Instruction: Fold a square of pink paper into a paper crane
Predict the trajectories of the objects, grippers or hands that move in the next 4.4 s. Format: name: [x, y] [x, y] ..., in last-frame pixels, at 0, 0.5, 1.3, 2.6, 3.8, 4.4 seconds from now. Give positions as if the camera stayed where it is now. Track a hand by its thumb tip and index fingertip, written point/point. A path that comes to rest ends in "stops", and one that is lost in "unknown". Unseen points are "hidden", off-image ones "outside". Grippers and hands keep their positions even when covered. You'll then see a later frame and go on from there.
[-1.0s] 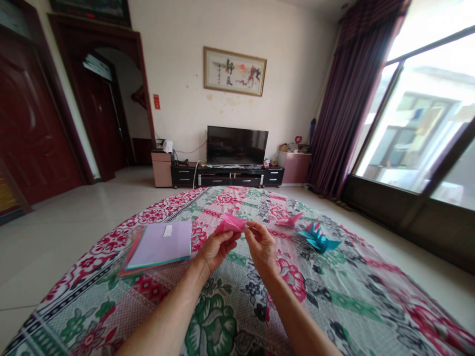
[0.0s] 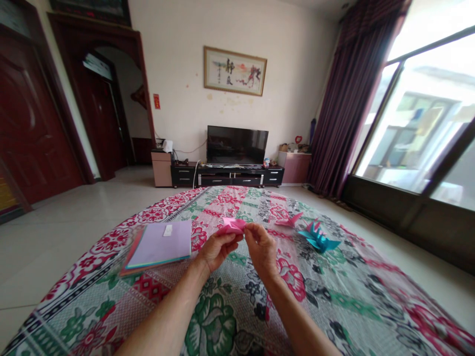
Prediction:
pink folded origami paper: [232, 226] [233, 228] [231, 232] [242, 242] [236, 239] [233, 239]
right hand: [246, 230]/[245, 227] [244, 232]/[240, 226] [246, 234]/[240, 232] [247, 241]/[243, 240] [252, 231]/[248, 232] [243, 237]/[238, 239]

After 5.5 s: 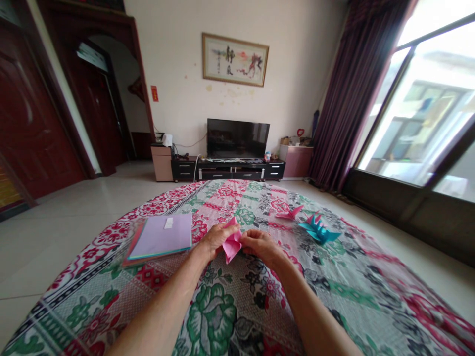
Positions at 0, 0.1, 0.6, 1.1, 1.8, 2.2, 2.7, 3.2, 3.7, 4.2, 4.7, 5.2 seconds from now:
pink folded origami paper: [232, 242] [232, 243] [229, 237] [231, 239] [235, 238] [232, 235] [234, 232] [240, 235] [237, 234] [234, 233] stops
left hand: [241, 227]/[238, 231] [240, 228]/[237, 231] [234, 222]/[231, 226] [236, 221]/[235, 225] [241, 226]/[239, 230] [235, 218]/[233, 224] [235, 218]/[233, 224] [242, 225]/[245, 223] [240, 225]/[241, 222] [235, 221]/[238, 221] [235, 224]/[236, 219] [235, 226]/[237, 223]
right hand: [239, 238]/[242, 241] [239, 238]/[242, 242] [241, 237]/[242, 237] [239, 236]/[237, 234] [238, 233]/[240, 230] [238, 229]/[237, 234] [237, 227]/[243, 228] [245, 222]/[245, 230] [242, 227]/[244, 229] [238, 230]/[240, 230] [238, 231]/[236, 228] [237, 238]/[235, 230]

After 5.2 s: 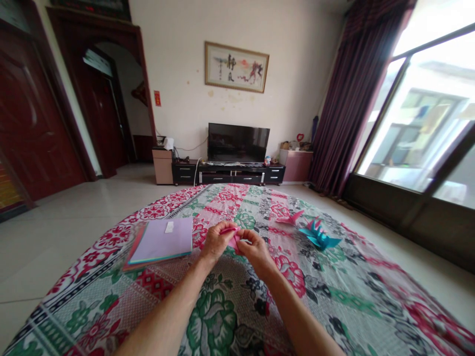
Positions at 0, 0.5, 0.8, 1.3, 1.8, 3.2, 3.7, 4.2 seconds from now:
pink folded origami paper: [234, 238] [238, 236] [240, 232] [239, 232] [242, 236] [243, 229] stops
left hand: [235, 231]/[238, 228] [235, 234]/[243, 230] [235, 225]/[244, 227] [243, 234]/[244, 230] [245, 236]/[245, 241] [239, 231]/[238, 230] stops
right hand: [237, 243]/[236, 235] [245, 239]/[241, 229] [242, 233]/[241, 228] [248, 231]/[247, 232] [252, 227]/[247, 223] [256, 225]/[246, 222] [248, 230]/[250, 225] [250, 232]/[249, 222]

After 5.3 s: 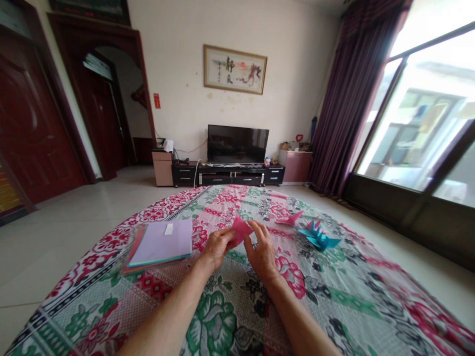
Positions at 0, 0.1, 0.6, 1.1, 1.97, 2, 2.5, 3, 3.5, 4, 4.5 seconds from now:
pink folded origami paper: [240, 230] [240, 231] [239, 231] [238, 231] [237, 233] [237, 233] [235, 232] [239, 235] [239, 236] [239, 240] [238, 242]
right hand: [248, 235]/[247, 221] [250, 233]/[249, 224] [248, 234]/[243, 224] [246, 235]/[244, 228] [249, 242]/[244, 240] [249, 242]/[244, 241] [249, 243]/[242, 240] [247, 234]/[251, 229] [246, 236]/[246, 237] [245, 237]/[244, 237] [243, 239]/[241, 240]

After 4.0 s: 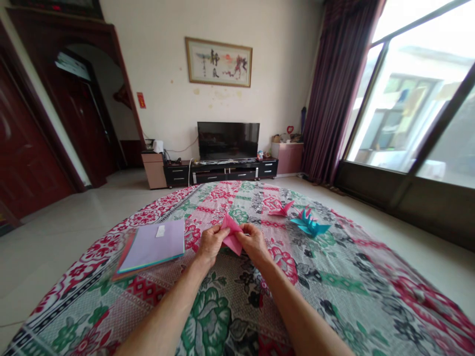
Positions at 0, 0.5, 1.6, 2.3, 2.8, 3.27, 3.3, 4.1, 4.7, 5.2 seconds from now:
left hand: [231, 229]/[232, 229] [229, 230]/[229, 232] [226, 226]/[227, 231] [226, 226]/[227, 231] [226, 225]/[227, 233] [228, 226]/[228, 233] [228, 226]/[228, 233] [230, 224]/[225, 236] [227, 222]/[227, 231] [230, 229]/[230, 231]

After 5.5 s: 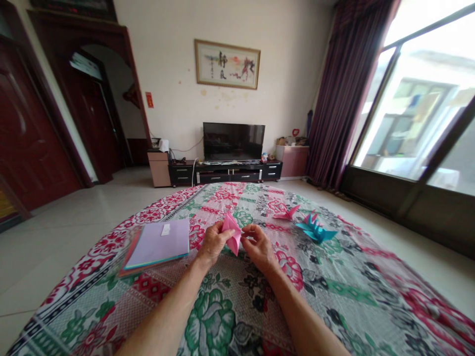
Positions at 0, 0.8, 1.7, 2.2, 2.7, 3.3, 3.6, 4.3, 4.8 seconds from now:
pink folded origami paper: [232, 233] [227, 229] [235, 233] [237, 234] [236, 239] [238, 240] stops
right hand: [242, 238]/[243, 231] [238, 239]/[231, 237] [243, 231]/[240, 231] [242, 229]/[242, 223] [241, 232]/[237, 228] [243, 232]/[239, 229] [243, 233]/[239, 231] [242, 232]/[240, 228] [241, 231]/[241, 227]

